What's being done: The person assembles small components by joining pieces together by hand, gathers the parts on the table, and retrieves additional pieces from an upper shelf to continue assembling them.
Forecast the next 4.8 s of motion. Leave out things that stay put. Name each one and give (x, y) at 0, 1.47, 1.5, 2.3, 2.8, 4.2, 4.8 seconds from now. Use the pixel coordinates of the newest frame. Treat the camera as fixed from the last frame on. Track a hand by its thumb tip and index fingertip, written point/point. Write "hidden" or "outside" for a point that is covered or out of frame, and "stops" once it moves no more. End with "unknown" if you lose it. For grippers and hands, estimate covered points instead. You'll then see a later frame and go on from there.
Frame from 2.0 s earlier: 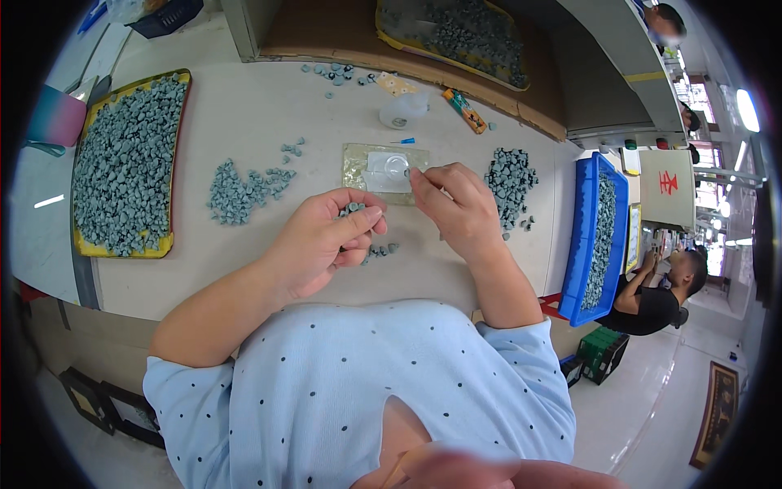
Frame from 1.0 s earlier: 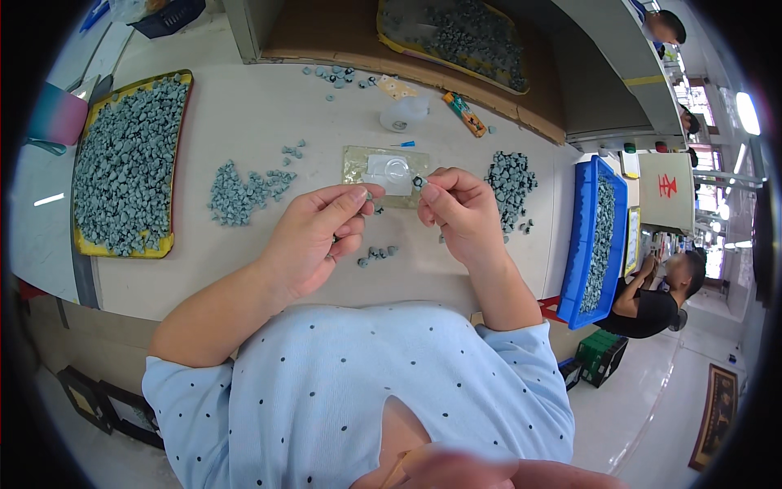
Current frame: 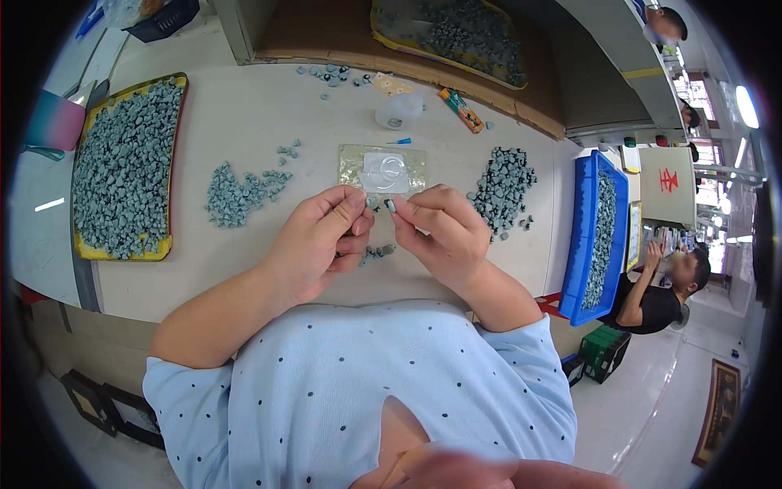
small grey-blue and black plastic piece: (390, 205) (383, 205) (383, 205) (370, 209) (367, 214) (373, 223) (368, 218)
handful of small grey-blue plastic pieces: hidden (334, 212) (334, 212) (327, 219) (323, 223) (329, 225) (322, 230)
left hand: (360, 193)/(363, 213) (361, 199)/(370, 205) (361, 200)/(370, 206) (356, 200)/(356, 221) (353, 205)/(352, 226) (360, 214)/(357, 232) (354, 222)/(349, 232)
right hand: (396, 211)/(399, 206) (392, 211)/(394, 207) (391, 211)/(394, 208) (386, 214)/(385, 211) (373, 224)/(379, 222) (384, 216)/(388, 225) (373, 225)/(370, 219)

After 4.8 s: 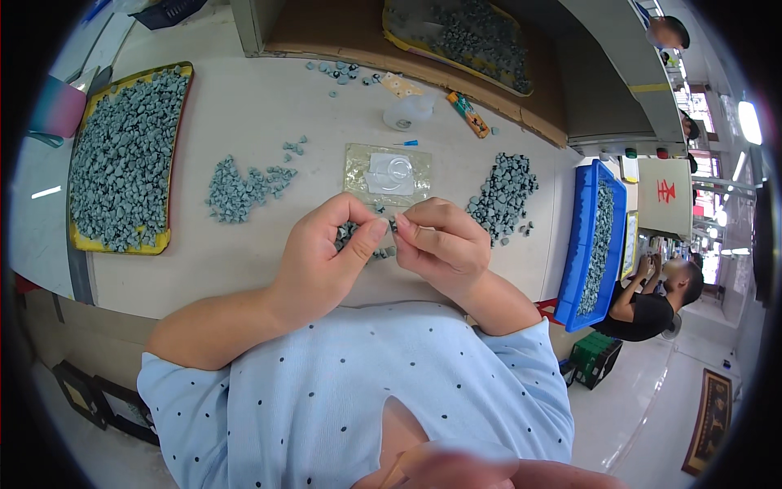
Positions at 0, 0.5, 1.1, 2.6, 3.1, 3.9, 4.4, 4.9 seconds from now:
handful of small grey-blue plastic pieces: (346, 232) (366, 240) (395, 223) (471, 305) (448, 298) (418, 285) (405, 271) (385, 258)
small grey-blue and black plastic piece: hidden hidden (485, 202) (506, 298) (498, 294) (459, 280) (465, 229) (448, 217)
left hand: (380, 226)/(372, 236) (398, 242)/(380, 247) (428, 221)/(431, 225) (493, 306)/(488, 298) (480, 292)/(478, 292) (451, 280)/(453, 273) (439, 269)/(445, 255) (418, 256)/(422, 248)
right hand: (396, 229)/(396, 223) (488, 197)/(486, 183) (488, 212)/(486, 196) (515, 314)/(514, 297) (500, 296)/(503, 288) (466, 292)/(475, 290) (470, 245)/(476, 238) (456, 239)/(458, 227)

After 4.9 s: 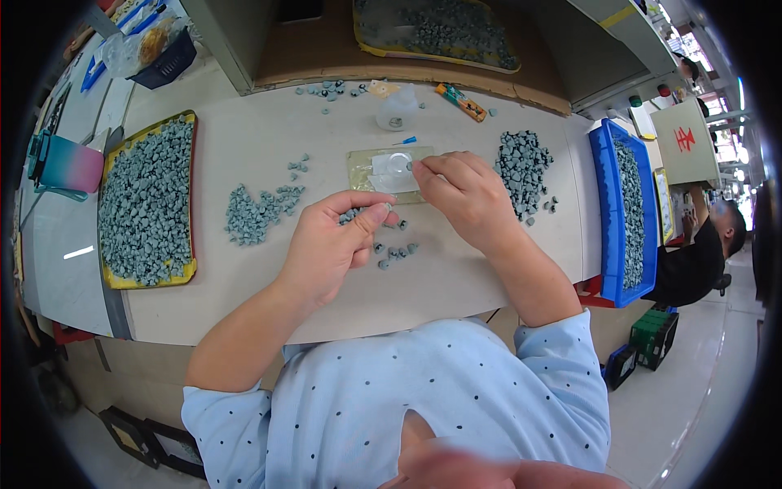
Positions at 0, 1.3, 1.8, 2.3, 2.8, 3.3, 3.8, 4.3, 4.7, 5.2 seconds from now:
handful of small grey-blue plastic pieces: (349, 216) (364, 237) (358, 234) (353, 232) (347, 222) (344, 223) (341, 224) (331, 221) (342, 222) (325, 220)
small grey-blue and black plastic piece: (411, 165) (381, 203) (373, 211) hidden hidden hidden hidden hidden hidden hidden
small grey-blue and black plastic piece: hidden hidden hidden hidden (396, 215) (373, 199) (375, 206) (394, 180) (388, 164) (385, 162)
left hand: (381, 207)/(390, 202) (367, 194)/(377, 217) (359, 197)/(365, 221) (358, 199)/(362, 221) (373, 208)/(384, 220) (366, 202)/(379, 220) (368, 209)/(373, 216) (358, 205)/(369, 210) (343, 194)/(356, 203) (330, 193)/(346, 195)
right hand: (429, 188)/(421, 171) (392, 217)/(393, 205) (383, 224)/(380, 211) (482, 180)/(481, 171) (405, 217)/(404, 203) (389, 222)/(381, 205) (389, 216)/(382, 204) (402, 189)/(400, 183) (406, 178)/(397, 168) (402, 174)/(396, 165)

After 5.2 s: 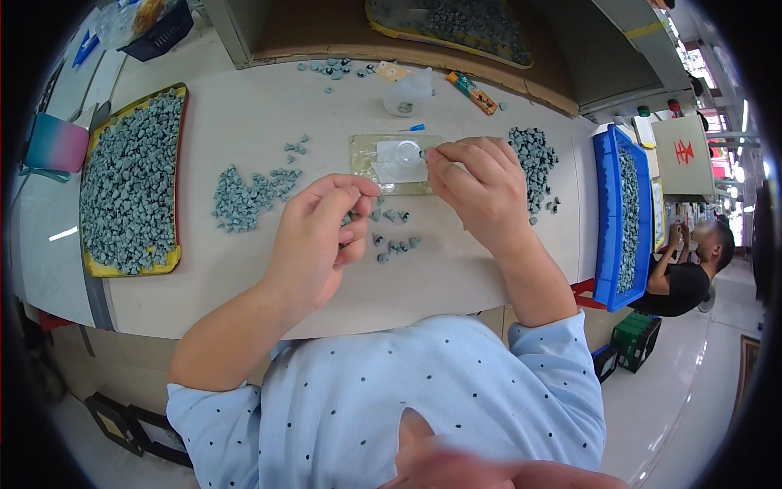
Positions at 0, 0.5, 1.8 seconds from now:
small grey-blue and black plastic piece: (423, 153) (469, 166) (478, 171)
left hand: (358, 185)/(376, 189) (400, 218)/(417, 204) (411, 220)/(420, 209)
right hand: (439, 168)/(437, 159) (477, 178)/(481, 170) (486, 182)/(480, 177)

